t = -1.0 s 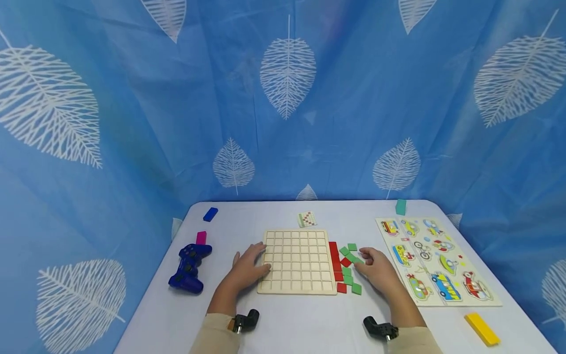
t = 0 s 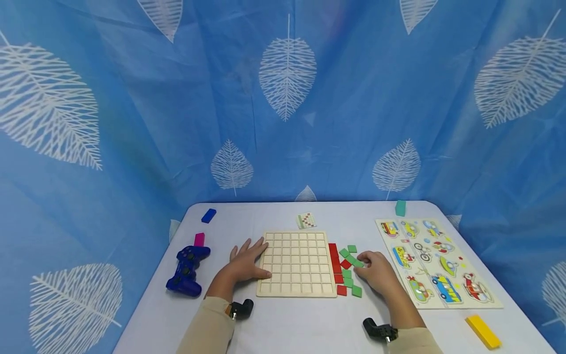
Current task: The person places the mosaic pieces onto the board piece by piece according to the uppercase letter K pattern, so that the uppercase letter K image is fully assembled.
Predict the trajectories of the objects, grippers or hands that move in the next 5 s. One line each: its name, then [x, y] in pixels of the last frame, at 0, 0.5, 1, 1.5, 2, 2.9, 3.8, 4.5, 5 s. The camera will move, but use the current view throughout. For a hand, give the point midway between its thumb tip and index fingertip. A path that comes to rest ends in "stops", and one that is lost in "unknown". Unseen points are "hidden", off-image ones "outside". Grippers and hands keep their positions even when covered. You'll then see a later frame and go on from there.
green square mosaic tile: [359, 264] [358, 263] [354, 256] [331, 245] [311, 238] [278, 234] stops
right hand: [358, 266] [358, 265] [354, 258] [331, 246] [310, 239] [277, 236] [276, 237] [277, 236] [306, 233]

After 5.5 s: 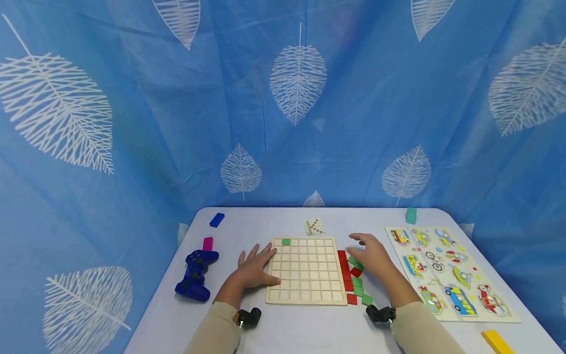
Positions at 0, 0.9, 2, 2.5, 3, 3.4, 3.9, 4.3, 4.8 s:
green square mosaic tile: [361, 255] [361, 255] [362, 254] [351, 247] [322, 245] [309, 246] [293, 245] [286, 248] [286, 248]
right hand: [351, 244] [365, 257] [366, 257] [353, 249] [324, 247] [310, 247] [294, 248] [288, 250] [288, 251]

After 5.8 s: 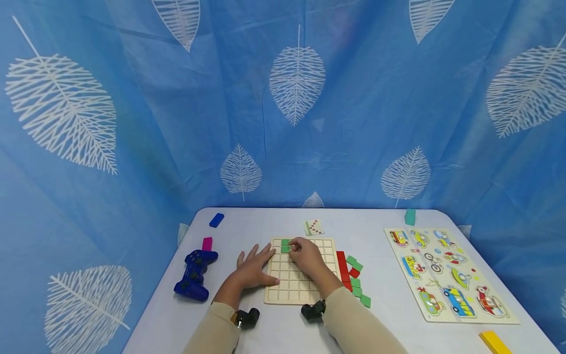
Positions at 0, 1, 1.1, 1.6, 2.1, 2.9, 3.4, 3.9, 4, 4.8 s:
green square mosaic tile: [351, 260] hidden hidden [352, 259] [352, 259] [352, 258] [333, 252] [302, 254] [297, 254] [284, 256]
right hand: [290, 250] [347, 252] [351, 255] [354, 262] [353, 262] [354, 260] [333, 254] [303, 256] [298, 257] [284, 259]

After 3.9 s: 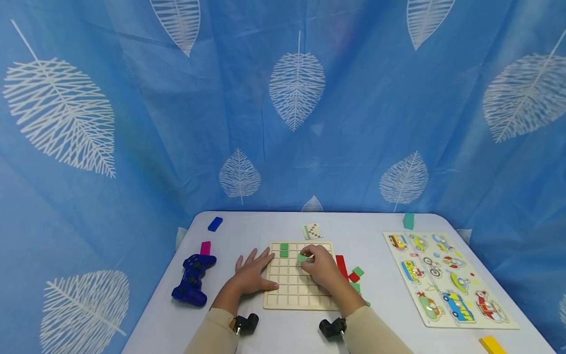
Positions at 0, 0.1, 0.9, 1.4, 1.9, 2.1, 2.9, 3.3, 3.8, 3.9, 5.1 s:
green square mosaic tile: [302, 259] [297, 259] [283, 261] stops
right hand: [303, 260] [298, 261] [284, 263] [284, 263] [284, 264] [284, 264] [303, 264] [333, 264] [362, 270] [362, 271] [362, 276]

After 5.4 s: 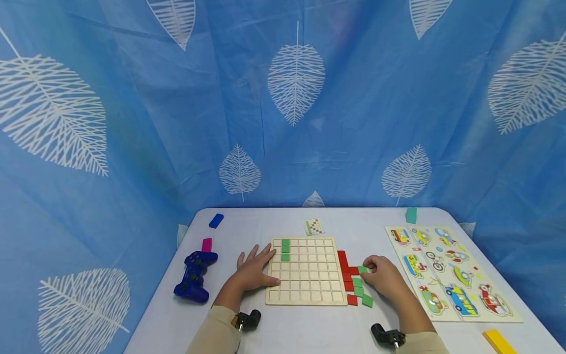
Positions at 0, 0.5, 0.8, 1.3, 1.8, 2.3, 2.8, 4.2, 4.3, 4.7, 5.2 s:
green square mosaic tile: [363, 269] [363, 270] [360, 263] [325, 255] [296, 260] [285, 264] stops
right hand: [365, 273] [366, 274] [363, 268] [327, 260] [297, 263] [287, 267] [287, 267] [299, 265] [306, 265] [345, 272] [368, 299]

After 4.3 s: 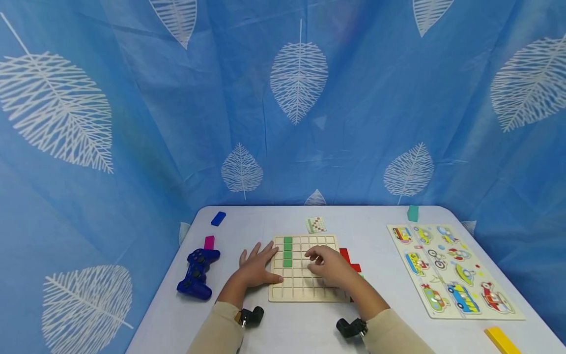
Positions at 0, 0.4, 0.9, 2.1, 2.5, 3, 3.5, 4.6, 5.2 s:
green square mosaic tile: [370, 298] [370, 298] [369, 296] [374, 286] [373, 285] [361, 280] [327, 273] [287, 270] [287, 272]
right hand: [309, 264] [348, 271] [371, 297] [375, 290] [373, 289] [363, 284] [328, 275] [288, 273] [288, 276]

